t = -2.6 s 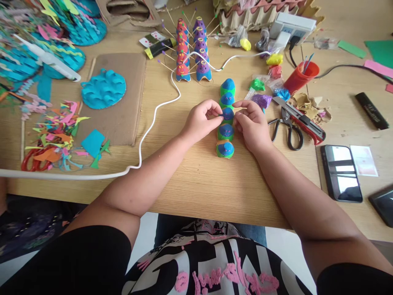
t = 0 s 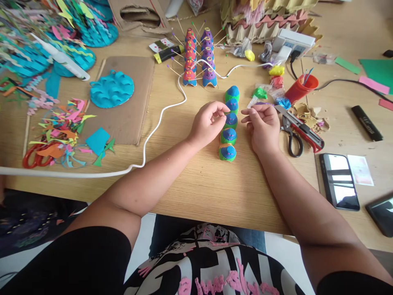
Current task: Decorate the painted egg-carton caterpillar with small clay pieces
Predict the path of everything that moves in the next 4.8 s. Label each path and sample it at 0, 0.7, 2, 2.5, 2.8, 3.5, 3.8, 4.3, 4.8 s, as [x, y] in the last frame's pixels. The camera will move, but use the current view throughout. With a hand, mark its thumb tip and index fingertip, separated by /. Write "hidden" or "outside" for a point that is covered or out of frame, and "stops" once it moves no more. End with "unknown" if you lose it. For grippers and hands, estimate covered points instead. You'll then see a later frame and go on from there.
small purple clay piece: [227, 114] [228, 115] [226, 112] [230, 101] [232, 93] [245, 101] [244, 98] [238, 93] [242, 97]
left hand: [223, 117]/[227, 113] [222, 119]/[229, 115] [220, 116]/[227, 112] [219, 94]/[222, 88] [230, 95]/[231, 93] [243, 102]/[241, 100] [240, 97]/[237, 98] [238, 93]/[238, 93] [241, 98]/[239, 98]
right hand: [251, 102]/[254, 111] [252, 103]/[248, 122] [261, 99]/[251, 123] [263, 83]/[254, 103] [260, 86]/[248, 109] [247, 90]/[245, 112] [253, 87]/[244, 109] [247, 91]/[243, 103] [247, 92]/[243, 104]

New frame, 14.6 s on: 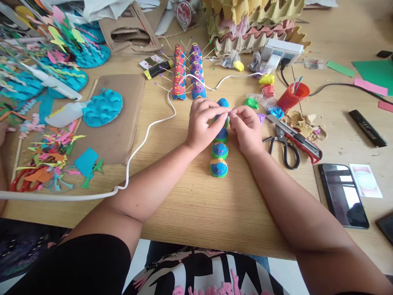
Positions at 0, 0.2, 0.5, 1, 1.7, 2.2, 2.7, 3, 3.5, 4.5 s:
blue and green egg-carton caterpillar: [221, 137] [221, 137] [221, 137] [221, 137] [221, 137] [221, 137] [221, 137] [221, 142] [220, 146] [220, 147]
small purple clay piece: [229, 111] [230, 111] [229, 112] [230, 113] [227, 110] [227, 111] [219, 103] [218, 105] [221, 108] [222, 109]
left hand: [225, 112]/[229, 109] [226, 112]/[229, 109] [226, 112]/[229, 110] [226, 114]/[230, 111] [226, 111]/[227, 111] [225, 110]/[224, 112] [217, 102]/[217, 106] [216, 104]/[217, 106] [220, 109]/[222, 110] [221, 111]/[222, 111]
right hand: [231, 110]/[232, 117] [230, 109]/[231, 117] [230, 109]/[231, 117] [230, 110]/[233, 117] [229, 110]/[230, 116] [228, 111]/[229, 117] [235, 106]/[229, 109] [238, 107]/[227, 110] [240, 104]/[229, 104] [241, 104]/[229, 105]

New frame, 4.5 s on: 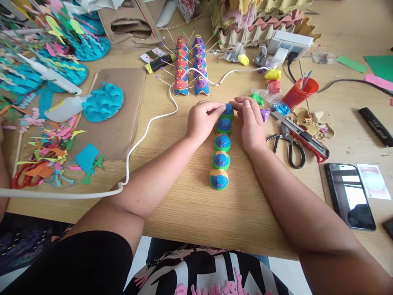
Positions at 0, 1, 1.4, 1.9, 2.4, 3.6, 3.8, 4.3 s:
right hand: [247, 99]/[233, 101] [246, 100]/[233, 102] [246, 99]/[233, 102] [246, 100]/[233, 101] [246, 101]/[234, 101] [232, 108]/[231, 105] stops

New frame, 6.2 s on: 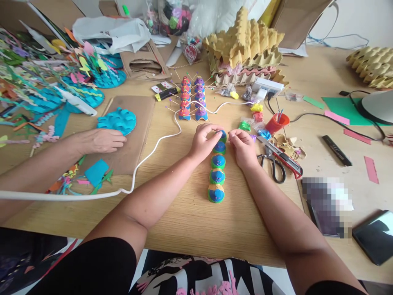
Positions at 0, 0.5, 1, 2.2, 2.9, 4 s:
right hand: [229, 132]/[230, 136] [229, 133]/[229, 140] [230, 132]/[228, 141] [231, 130]/[228, 144] [232, 130]/[226, 146] [228, 132]/[228, 139]

